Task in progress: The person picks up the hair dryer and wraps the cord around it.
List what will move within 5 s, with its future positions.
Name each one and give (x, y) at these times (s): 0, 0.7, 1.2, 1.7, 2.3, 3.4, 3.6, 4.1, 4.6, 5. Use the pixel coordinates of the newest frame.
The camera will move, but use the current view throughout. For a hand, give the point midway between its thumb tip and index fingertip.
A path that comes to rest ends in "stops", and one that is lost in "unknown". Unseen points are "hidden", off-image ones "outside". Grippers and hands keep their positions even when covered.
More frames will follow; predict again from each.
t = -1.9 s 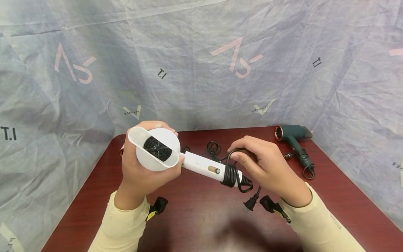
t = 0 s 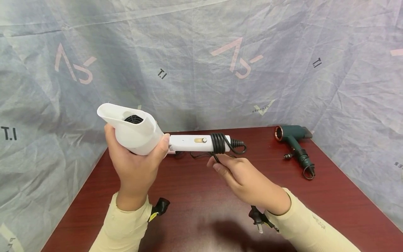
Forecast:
white hair dryer: (159, 139) (147, 132) (146, 131) (150, 132) (166, 138) (183, 158) (179, 157) (174, 155) (169, 149) (162, 142)
left hand: (149, 125) (133, 119) (133, 118) (139, 121) (153, 127) (175, 146) (172, 145) (165, 144) (159, 136) (152, 130)
right hand: (212, 167) (208, 176) (219, 179) (225, 180) (231, 171) (235, 156) (235, 157) (228, 161) (223, 167) (212, 166)

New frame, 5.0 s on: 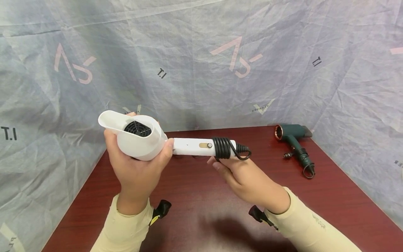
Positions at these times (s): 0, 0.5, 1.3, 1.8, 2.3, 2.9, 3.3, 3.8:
white hair dryer: (162, 142) (160, 138) (178, 140) (187, 144) (195, 153) (197, 157) (192, 148) (193, 148)
left hand: (152, 129) (149, 127) (163, 131) (175, 134) (186, 140) (190, 144) (185, 139) (192, 139)
right hand: (212, 166) (209, 175) (218, 165) (231, 157) (235, 157) (224, 156) (208, 161) (209, 165)

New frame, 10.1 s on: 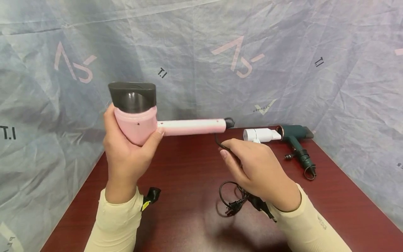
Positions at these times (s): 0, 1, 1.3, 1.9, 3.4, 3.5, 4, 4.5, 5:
pink hair dryer with black nozzle: (156, 125) (166, 140) (168, 143) (163, 139) (136, 125) (135, 125) (131, 125) (144, 127) (160, 136)
left hand: (144, 114) (153, 123) (155, 126) (150, 122) (122, 112) (120, 111) (114, 111) (131, 112) (147, 118)
right hand: (223, 152) (236, 150) (238, 157) (228, 153) (215, 165) (216, 167) (217, 170) (227, 162) (234, 155)

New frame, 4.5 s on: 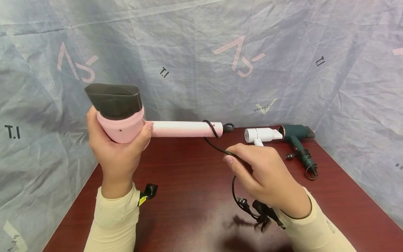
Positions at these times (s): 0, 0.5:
pink hair dryer with black nozzle: (145, 125) (161, 135)
left hand: (131, 111) (147, 117)
right hand: (227, 160) (233, 154)

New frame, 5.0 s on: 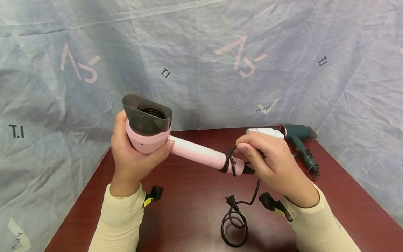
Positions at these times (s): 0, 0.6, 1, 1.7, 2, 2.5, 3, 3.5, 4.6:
pink hair dryer with black nozzle: (171, 141) (168, 145) (163, 137) (152, 128) (145, 127) (139, 124) (138, 123) (146, 124) (173, 146)
left hand: (156, 124) (158, 127) (150, 120) (138, 114) (131, 112) (125, 111) (124, 111) (132, 110) (159, 128)
right hand: (238, 150) (233, 158) (226, 152) (215, 157) (212, 162) (210, 167) (214, 173) (222, 172) (233, 147)

